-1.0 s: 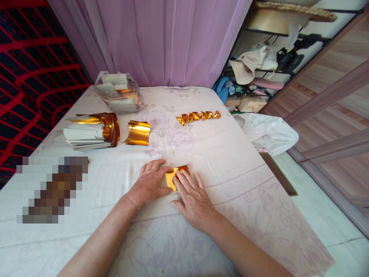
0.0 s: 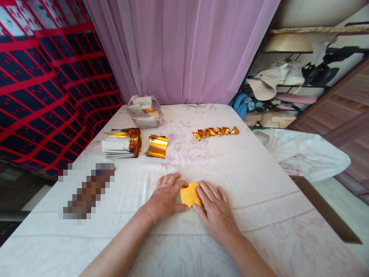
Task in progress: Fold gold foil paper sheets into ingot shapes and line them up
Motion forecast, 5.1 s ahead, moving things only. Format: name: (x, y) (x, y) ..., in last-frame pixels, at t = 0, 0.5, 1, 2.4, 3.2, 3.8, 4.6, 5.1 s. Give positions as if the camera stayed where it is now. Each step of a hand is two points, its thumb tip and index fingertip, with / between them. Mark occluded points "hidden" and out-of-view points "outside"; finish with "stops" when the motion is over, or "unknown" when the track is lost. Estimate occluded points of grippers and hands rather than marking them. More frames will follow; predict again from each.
left hand: (186, 209)/(187, 186) (186, 210)/(187, 187) (184, 213)/(187, 187) (181, 207)/(187, 186) (184, 210)/(187, 186) (182, 208)/(185, 193) (184, 199)/(183, 203) (184, 198)/(181, 203)
right hand: (196, 204)/(195, 188) (194, 203)/(195, 188) (193, 203)/(195, 188) (199, 205)/(196, 189) (212, 204)/(198, 190) (205, 204)/(199, 199) (206, 197)/(203, 199) (205, 196)/(203, 199)

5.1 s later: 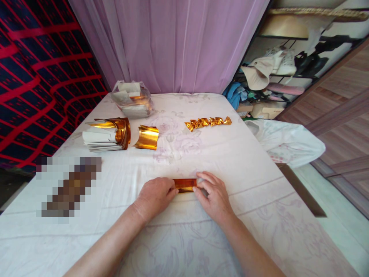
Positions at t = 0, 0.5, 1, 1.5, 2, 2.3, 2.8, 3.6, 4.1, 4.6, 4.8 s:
left hand: (176, 189)/(172, 195) (176, 190)/(171, 195) (177, 198)/(183, 196) (194, 218)/(190, 197) stops

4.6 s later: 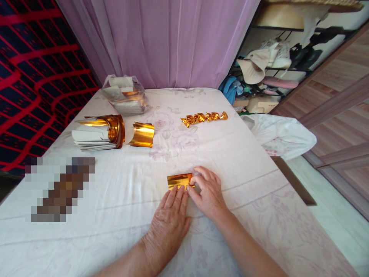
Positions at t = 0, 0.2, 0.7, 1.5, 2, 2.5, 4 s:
left hand: (190, 215)/(188, 193) (191, 215)/(186, 194) (193, 212)/(187, 188) (174, 212)/(171, 192) (170, 205)/(171, 192) (183, 202)/(182, 187) (174, 210)/(174, 192)
right hand: (191, 185)/(191, 185) (195, 185)/(191, 185) (195, 184)/(190, 185) (191, 181)/(191, 182) (178, 202)/(175, 185) unknown

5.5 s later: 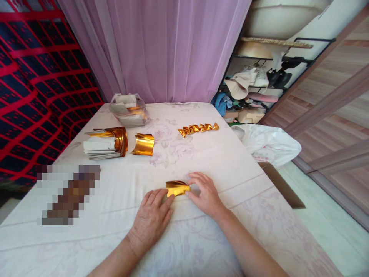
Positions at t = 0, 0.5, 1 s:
right hand: (189, 190)/(188, 185) (189, 190)/(188, 192) (194, 186)/(192, 185)

